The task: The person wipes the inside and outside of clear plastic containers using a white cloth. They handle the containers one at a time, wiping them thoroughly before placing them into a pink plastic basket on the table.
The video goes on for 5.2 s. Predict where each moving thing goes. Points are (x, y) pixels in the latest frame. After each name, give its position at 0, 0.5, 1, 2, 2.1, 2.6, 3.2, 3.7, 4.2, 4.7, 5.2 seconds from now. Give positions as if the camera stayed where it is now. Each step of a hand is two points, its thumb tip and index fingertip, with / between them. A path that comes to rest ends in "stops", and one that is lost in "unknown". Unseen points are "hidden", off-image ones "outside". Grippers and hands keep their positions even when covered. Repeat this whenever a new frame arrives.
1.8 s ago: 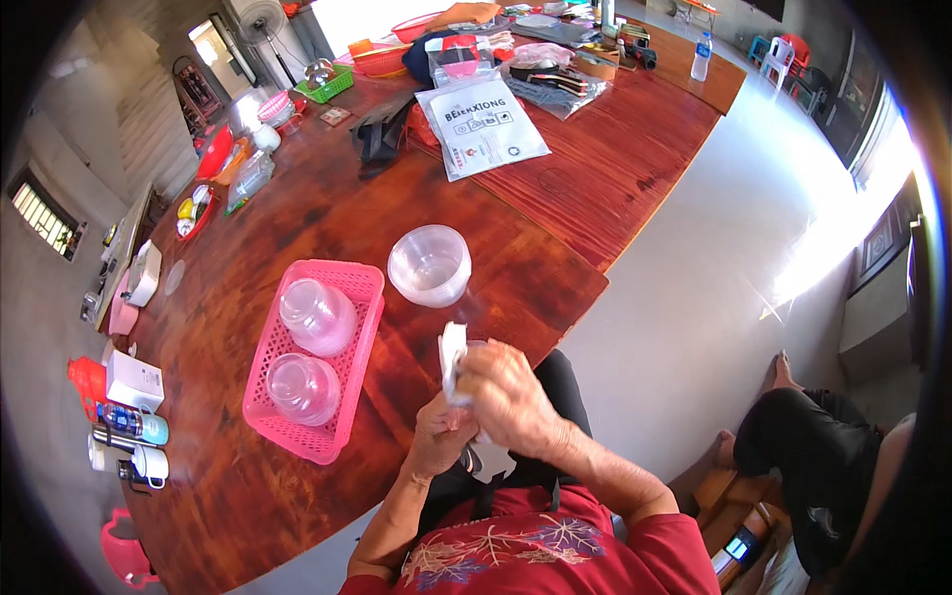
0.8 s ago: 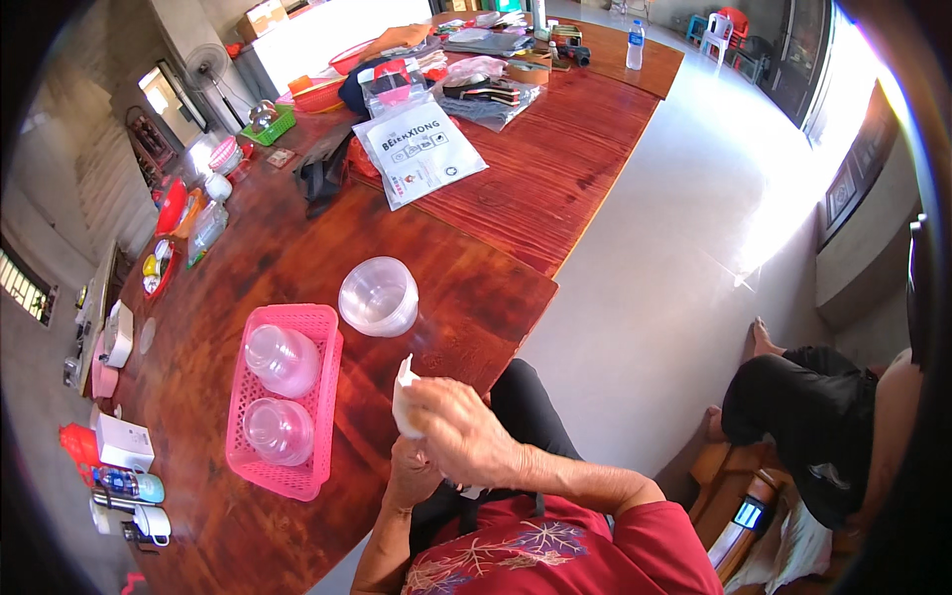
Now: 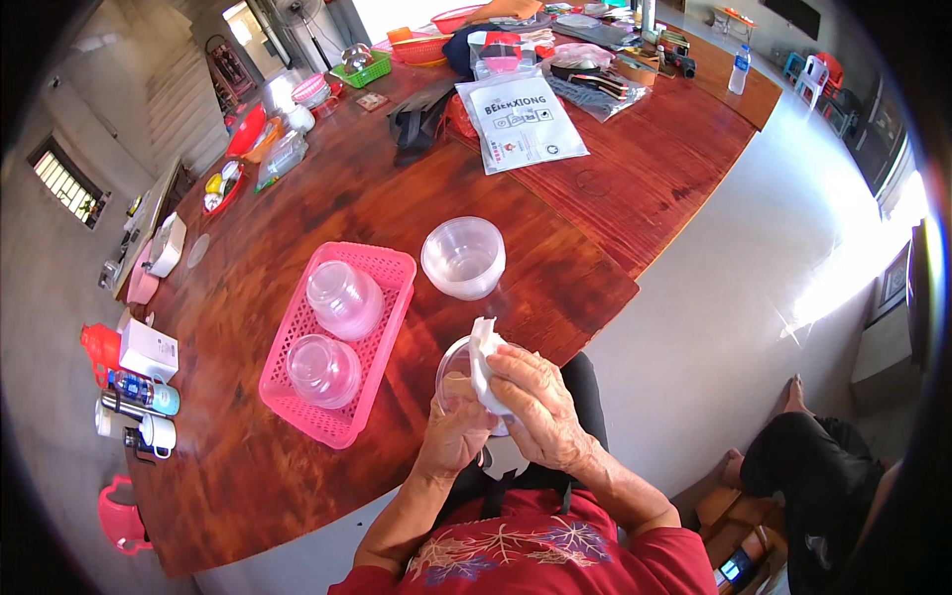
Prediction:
white cloth: (485, 364) (502, 407) (509, 358) (488, 386) (511, 384) (531, 373) (478, 391) (475, 379) (522, 385) (461, 404) (516, 371)
clear plastic container: (467, 379) (464, 367) (472, 381) (488, 412) (495, 415) (514, 420) (482, 398) (478, 401) (507, 424) (475, 431) (481, 412)
left hand: (479, 409)/(483, 364) (466, 392)/(458, 388) (473, 402)/(467, 397) (507, 446)/(505, 426) (513, 455)/(509, 442) (504, 489)/(524, 436) (499, 430)/(494, 392) (496, 425)/(496, 398) (516, 469)/(515, 461) (503, 459)/(496, 438) (494, 464)/(480, 444)
right hand: (500, 414)/(495, 383) (520, 426)/(503, 404) (531, 388)/(516, 360) (504, 389)/(485, 371) (511, 373)/(490, 352) (520, 368)/(505, 354) (491, 402)/(481, 382) (491, 421)/(478, 402) (514, 383)/(494, 369) (489, 430)/(476, 410) (512, 372)/(500, 350)

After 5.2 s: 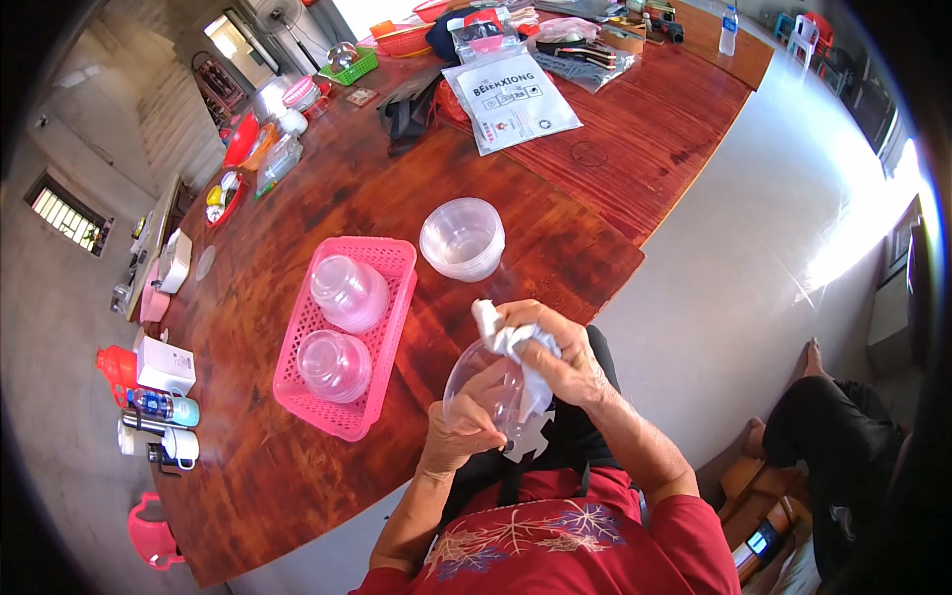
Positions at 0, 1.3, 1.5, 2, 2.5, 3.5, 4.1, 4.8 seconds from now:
white cloth: (521, 348) (493, 322) (484, 376) (510, 346) (540, 376) (491, 350) (467, 371) (452, 382)
clear plastic container: (489, 393) (456, 363) (456, 352) (483, 379) (484, 354) (479, 373) stops
left hand: (506, 445)/(490, 426) (453, 383)/(458, 382) (449, 369)/(452, 370) (501, 416)/(496, 409) (421, 376)/(454, 334) (441, 371)/(462, 335) (410, 374)/(454, 332) (402, 374)/(454, 335)
right hand: (516, 350)/(502, 328) (505, 356)/(491, 325) (499, 404)/(480, 372) (505, 334)/(491, 315) (542, 362)/(530, 331) (492, 395)/(475, 368) (484, 410)/(470, 382) (465, 419)/(446, 388)

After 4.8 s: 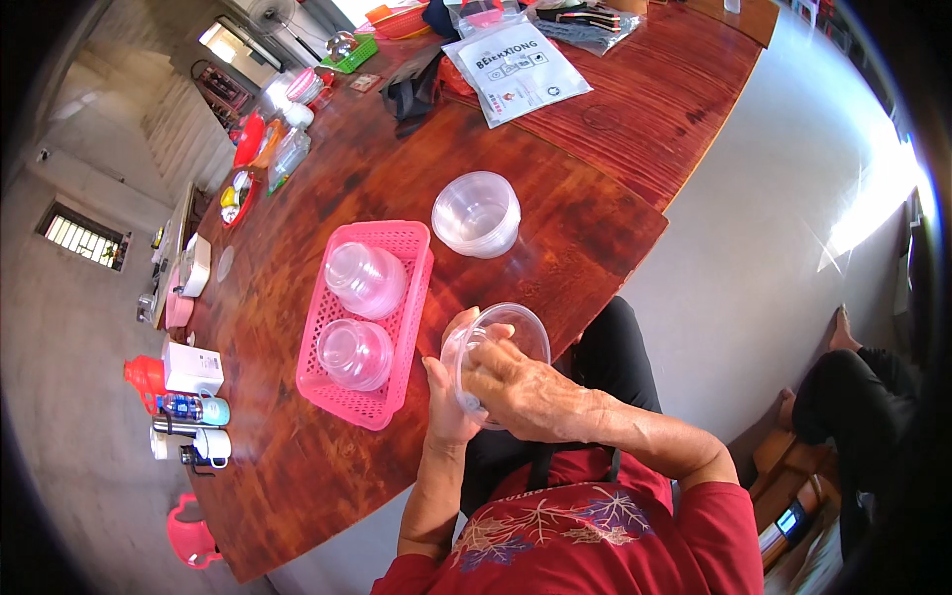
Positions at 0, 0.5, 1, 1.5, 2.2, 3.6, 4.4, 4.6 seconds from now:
white cloth: (473, 364) (484, 357) (491, 350) (491, 373) (496, 353) (512, 313) (506, 353) (501, 385)
clear plastic container: (497, 358) (493, 356) (492, 354) (505, 352) (501, 366) (516, 376) (509, 359) (510, 364)
left hand: (420, 360)/(474, 315) (423, 349)/(468, 310) (430, 351)/(476, 306) (435, 350)/(486, 308) (447, 353)/(485, 315) (448, 340)/(504, 319) (455, 340)/(504, 326) (445, 341)/(503, 329)
right hand: (488, 402)/(467, 372) (495, 390)/(478, 343) (499, 375)/(483, 343) (496, 396)/(476, 357) (515, 401)/(498, 384) (531, 365)/(502, 334) (520, 383)/(502, 356) (506, 407)/(493, 387)

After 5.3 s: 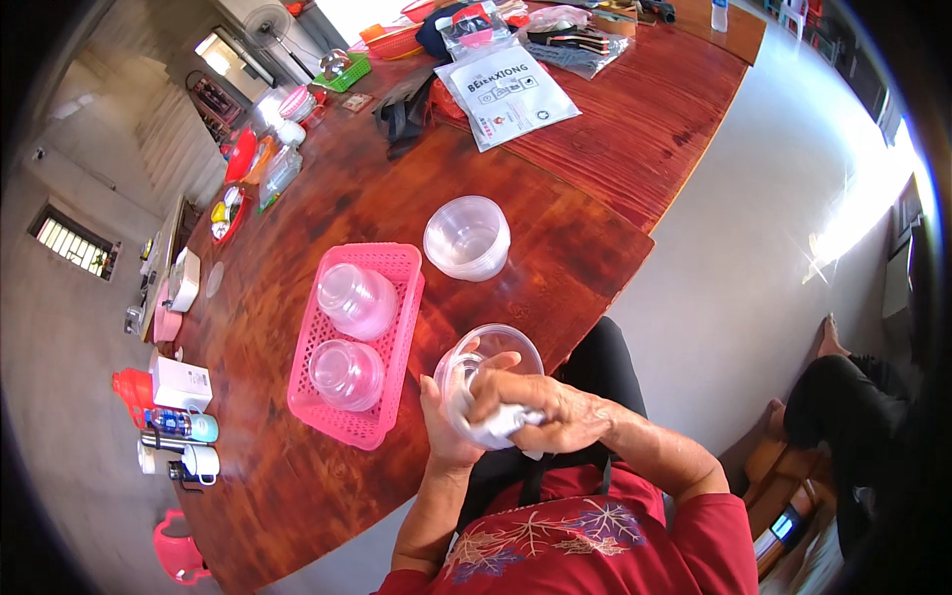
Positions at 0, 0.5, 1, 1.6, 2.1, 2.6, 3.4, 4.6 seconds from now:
white cloth: (494, 414) (476, 380) (466, 390) (476, 378) (493, 331) (518, 358) (530, 368) (536, 353)
clear plastic container: (488, 382) (490, 380) (485, 388) (483, 386) (494, 367) (478, 357) (465, 345) (337, 365)
left hand: (414, 376)/(475, 342) (417, 378)/(474, 345) (409, 377)/(476, 349) (438, 388)/(469, 339) (436, 353)/(484, 330) (410, 359)/(458, 326) (403, 366)/(447, 325) (368, 367)/(318, 331)
right hand: (516, 434)/(478, 416) (487, 416)/(467, 375) (485, 417)/(456, 386) (494, 430)/(476, 394) (509, 376)/(489, 346) (529, 375)/(510, 346) (518, 380)/(520, 351) (530, 348)/(525, 335)

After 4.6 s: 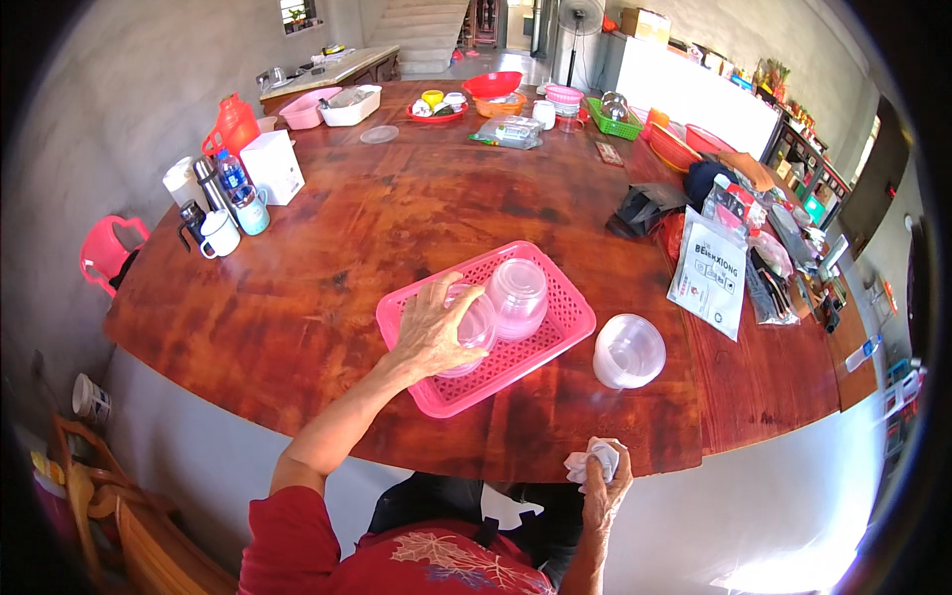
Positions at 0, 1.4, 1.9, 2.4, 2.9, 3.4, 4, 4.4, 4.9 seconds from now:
white cloth: (593, 463) (594, 438) (595, 435) (596, 437) (581, 446) (602, 435) (626, 449) (600, 453) (623, 428)
clear plastic container: (629, 350) (631, 350) (629, 343) (648, 316) (573, 421) (580, 444) (588, 477) (579, 472) (584, 463)
left hand: (478, 351)/(478, 290) (603, 384)/(621, 356) (616, 379)/(613, 371) (634, 363)/(641, 356) (570, 444)/(574, 431) (568, 472)/(580, 459) (560, 506)/(561, 502) (577, 490)/(593, 464) (558, 496)/(576, 477)
right hand: (595, 457)/(599, 445) (585, 440)/(603, 427) (583, 439)/(604, 425) (586, 437)/(603, 426) (568, 452)/(591, 433) (589, 438)/(604, 421) (614, 458)/(613, 430) (578, 464)/(604, 428) (608, 443)/(610, 423)

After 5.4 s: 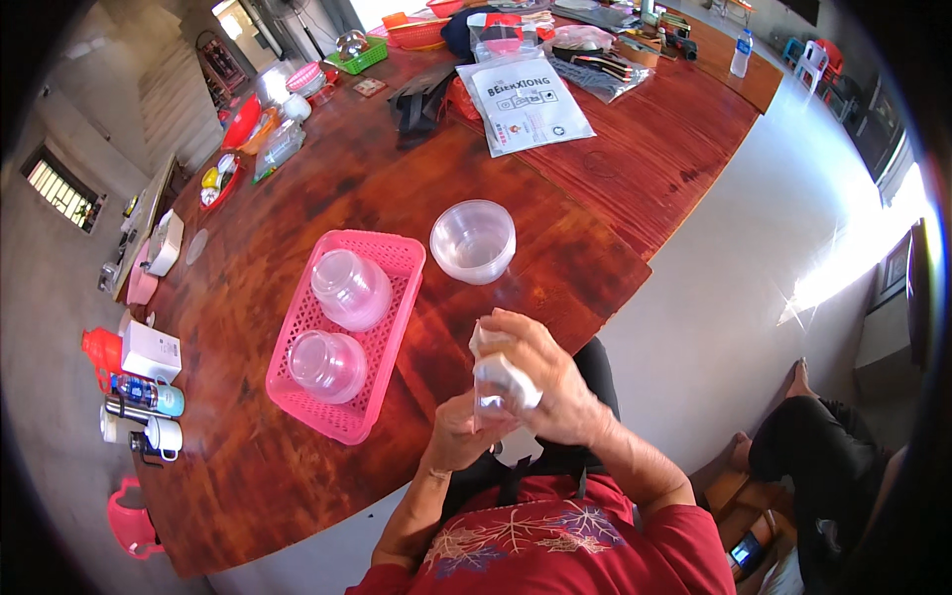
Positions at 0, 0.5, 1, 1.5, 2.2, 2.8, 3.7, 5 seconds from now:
white cloth: (504, 376) (516, 359) (501, 374) (460, 438) (490, 408) (485, 415) (523, 371) (486, 397)
clear plastic container: (498, 396) (512, 402) (495, 405) (479, 359) (458, 360) (467, 353) (492, 404) (460, 329)
left hand: (514, 426)/(511, 410) (521, 432)/(514, 413) (510, 436)/(503, 423) (487, 401)/(483, 374) (458, 389)/(457, 340) (461, 371)/(462, 354) (498, 449)/(491, 437) (421, 352)/(449, 342)
right hand: (499, 392)/(482, 356) (514, 383)/(491, 360) (490, 392)/(471, 362) (469, 420)/(443, 387) (478, 408)/(465, 373) (479, 412)/(467, 379) (518, 387)/(488, 357) (483, 403)/(477, 381)

